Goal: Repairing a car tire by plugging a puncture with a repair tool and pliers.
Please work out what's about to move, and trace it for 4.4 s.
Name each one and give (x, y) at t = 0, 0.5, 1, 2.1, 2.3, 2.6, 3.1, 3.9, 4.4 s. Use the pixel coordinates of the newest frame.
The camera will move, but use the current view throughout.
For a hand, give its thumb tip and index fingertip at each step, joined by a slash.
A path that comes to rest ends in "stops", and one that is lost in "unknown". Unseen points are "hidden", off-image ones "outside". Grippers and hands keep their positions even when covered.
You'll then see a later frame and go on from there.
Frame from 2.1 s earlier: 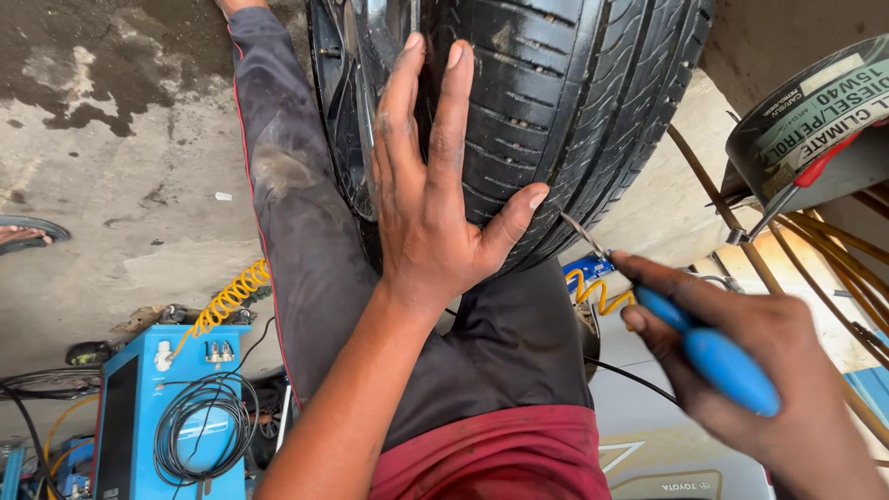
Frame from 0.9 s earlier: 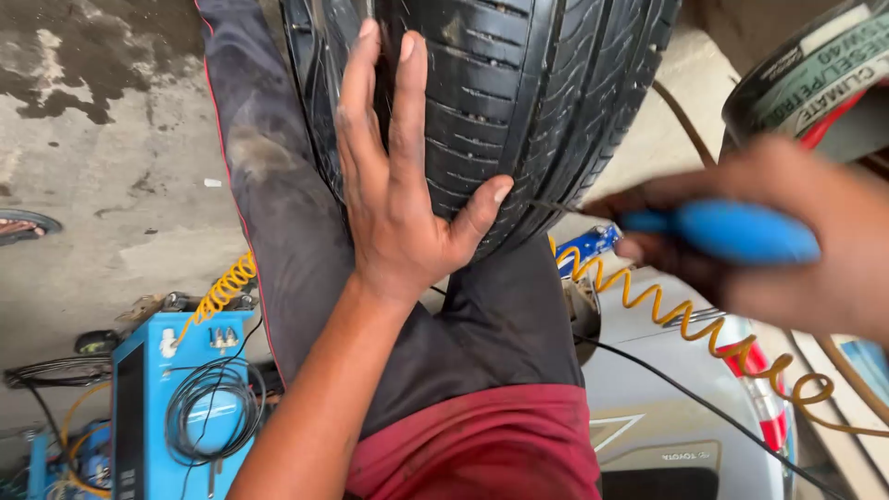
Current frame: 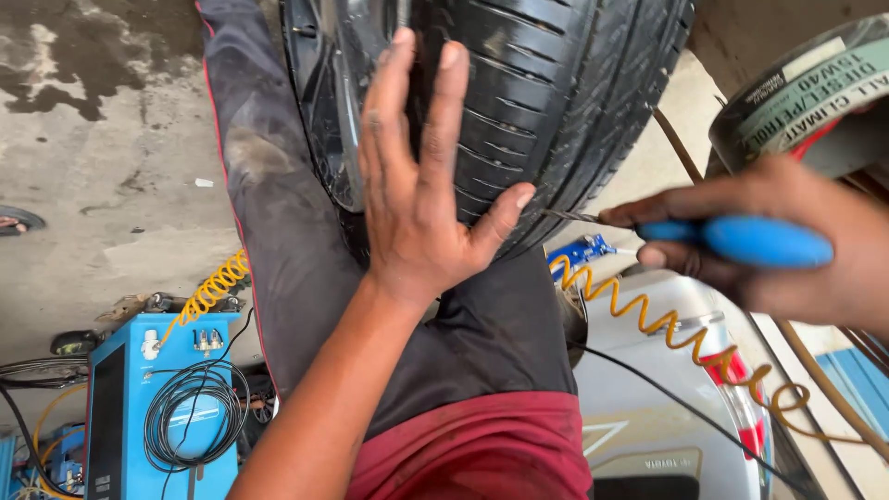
black car tire on alloy wheel: (486, 111) (473, 101) (467, 97) (467, 102) (476, 100) (477, 106) (468, 105) (479, 93) (486, 112)
blue-handled screwdriver: (702, 233) (688, 196) (630, 177) (649, 200) (698, 229) (678, 191) (694, 207) (695, 260) (757, 275)
left hand: (537, 187)/(449, 59) (531, 173)/(451, 52) (534, 177)/(456, 53) (539, 174)/(461, 46) (540, 167)/(457, 37) (544, 171)/(463, 38) (542, 171)/(457, 44) (549, 166)/(450, 30) (559, 165)/(440, 20)
right hand: (619, 261)/(601, 217) (637, 236)/(600, 203) (603, 223)/(586, 186) (635, 235)/(605, 197) (642, 257)/(615, 219) (630, 231)/(603, 194) (644, 246)/(611, 208) (662, 290)/(624, 245) (728, 277)/(750, 228)

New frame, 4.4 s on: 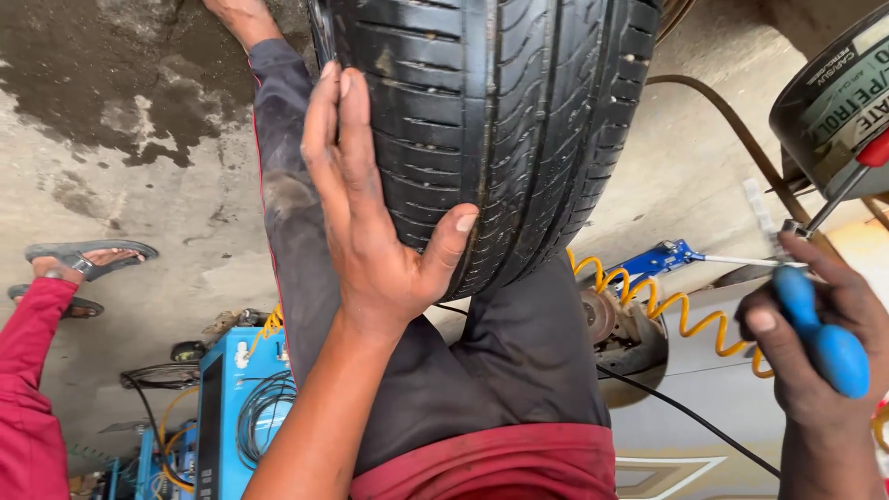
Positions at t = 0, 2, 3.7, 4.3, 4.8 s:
black car tire on alloy wheel: (489, 139) (320, 93) (482, 89) (499, 70) (486, 67)
blue-handled screwdriver: (802, 306) outside stops
teal-handled needle-nose pliers: hidden outside (730, 290) (803, 285) (831, 284)
left hand: (475, 210)/(347, 98) (275, 380)/(247, 342) (405, 154)/(370, 103) (385, 150)/(367, 103) (359, 149)/(349, 99)
right hand: (742, 309)/(773, 253) outside (759, 276)/(760, 304) unknown

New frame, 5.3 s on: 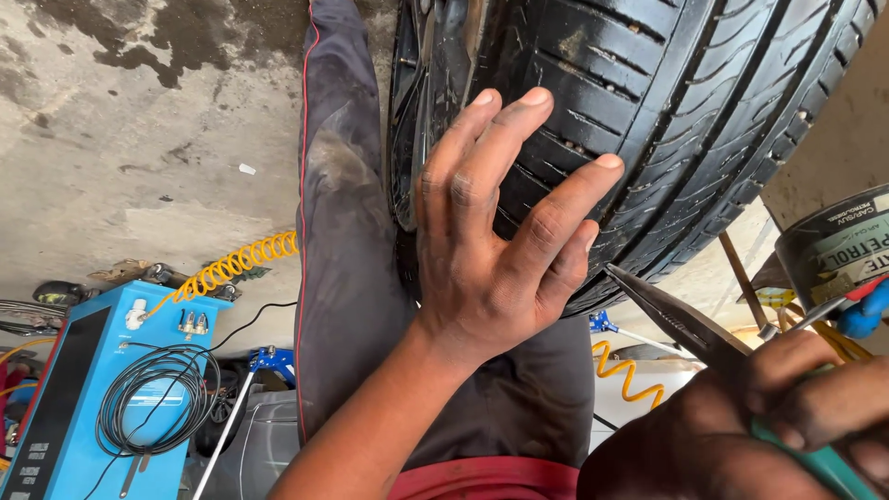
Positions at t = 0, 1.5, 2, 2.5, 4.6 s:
black car tire on alloy wheel: (611, 139) (611, 88) (600, 84) (603, 87) (589, 49)
teal-handled needle-nose pliers: (750, 378) (800, 364) (788, 363) (753, 358) (794, 350)
left hand: (589, 210)/(608, 160) (616, 184)/(640, 111) (608, 184)/(631, 114) (607, 178)/(630, 108) (602, 149)/(626, 74)
right hand: (785, 449)/(787, 435) (834, 413)/(817, 407) unknown

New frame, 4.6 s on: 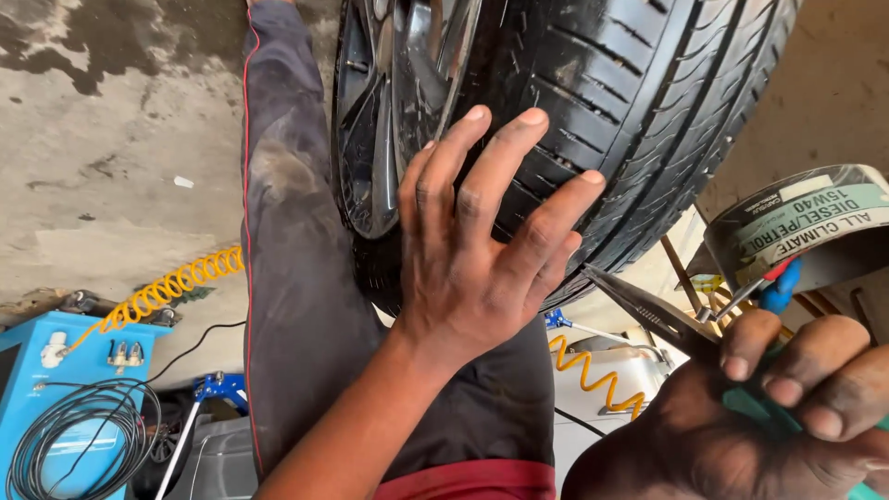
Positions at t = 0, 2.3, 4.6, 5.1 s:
black car tire on alloy wheel: (556, 132) (865, 127) stops
left hand: (576, 228)/(594, 175) (748, 443)/(822, 396) outside outside

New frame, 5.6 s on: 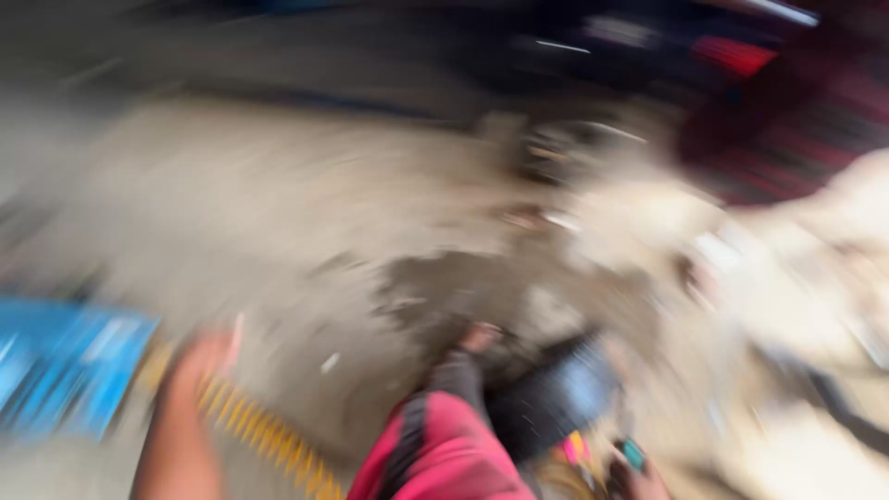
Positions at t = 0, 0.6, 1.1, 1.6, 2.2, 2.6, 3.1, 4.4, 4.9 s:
black car tire on alloy wheel: (549, 396) (620, 348) (574, 366) (564, 370) stops
teal-handled needle-nose pliers: (632, 456) (603, 454) (566, 425) (567, 419) (555, 438) (558, 445) (574, 434) (582, 436) (584, 427)
left hand: (244, 328)/(245, 340) (590, 357)/(598, 323) (569, 366)/(576, 334) (560, 370)/(563, 338) (571, 383)/(572, 396) (567, 387)/(569, 401) (564, 385)/(571, 394) (557, 380)/(564, 387) (557, 379)/(565, 386)
right hand: (592, 481)/(593, 463) (595, 458)/(599, 443) (562, 431)/(566, 418) (566, 431)/(571, 414) (555, 446)/(559, 437) (560, 449)/(556, 446) (573, 435)/(573, 438) (581, 431)/(575, 440) (572, 423)/(580, 438)

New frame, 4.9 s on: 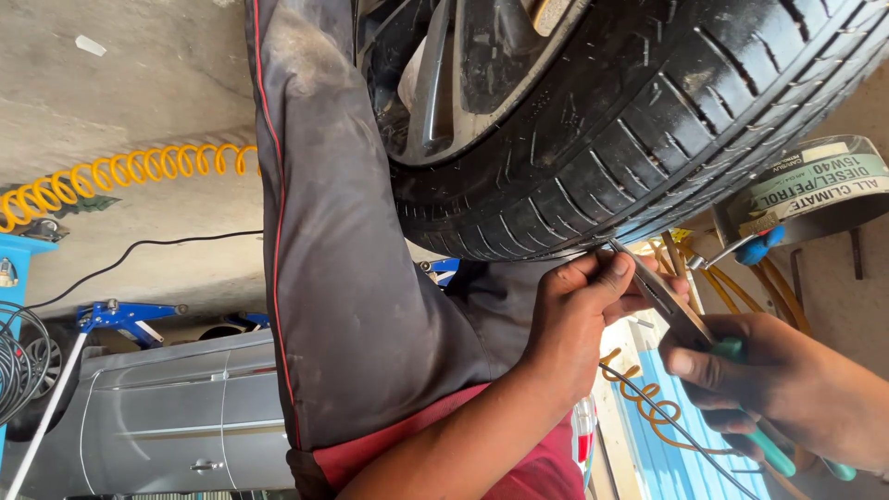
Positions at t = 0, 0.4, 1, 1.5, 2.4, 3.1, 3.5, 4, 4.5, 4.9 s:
teal-handled needle-nose pliers: (702, 344) (702, 360) (702, 392) (719, 379) (739, 349) (756, 354) (768, 356) (782, 367) (766, 381) (754, 387)
left hand: (624, 255)/(650, 268) (632, 261)/(678, 271) (669, 309)/(691, 330) (676, 270)/(721, 290) (674, 254)/(727, 267) (681, 256)/(740, 266) (676, 255)/(713, 297) (682, 261)/(698, 290) (688, 273)/(715, 300) (676, 267)/(725, 286)
right hand: (671, 361)/(687, 369) (674, 370)/(697, 401) (698, 438)/(693, 429) (704, 406)/(718, 401) (747, 392)/(762, 389) (766, 394)/(758, 377) (777, 378)/(773, 375) (768, 392)/(782, 410) (725, 405)/(762, 431) (735, 417)/(732, 412)

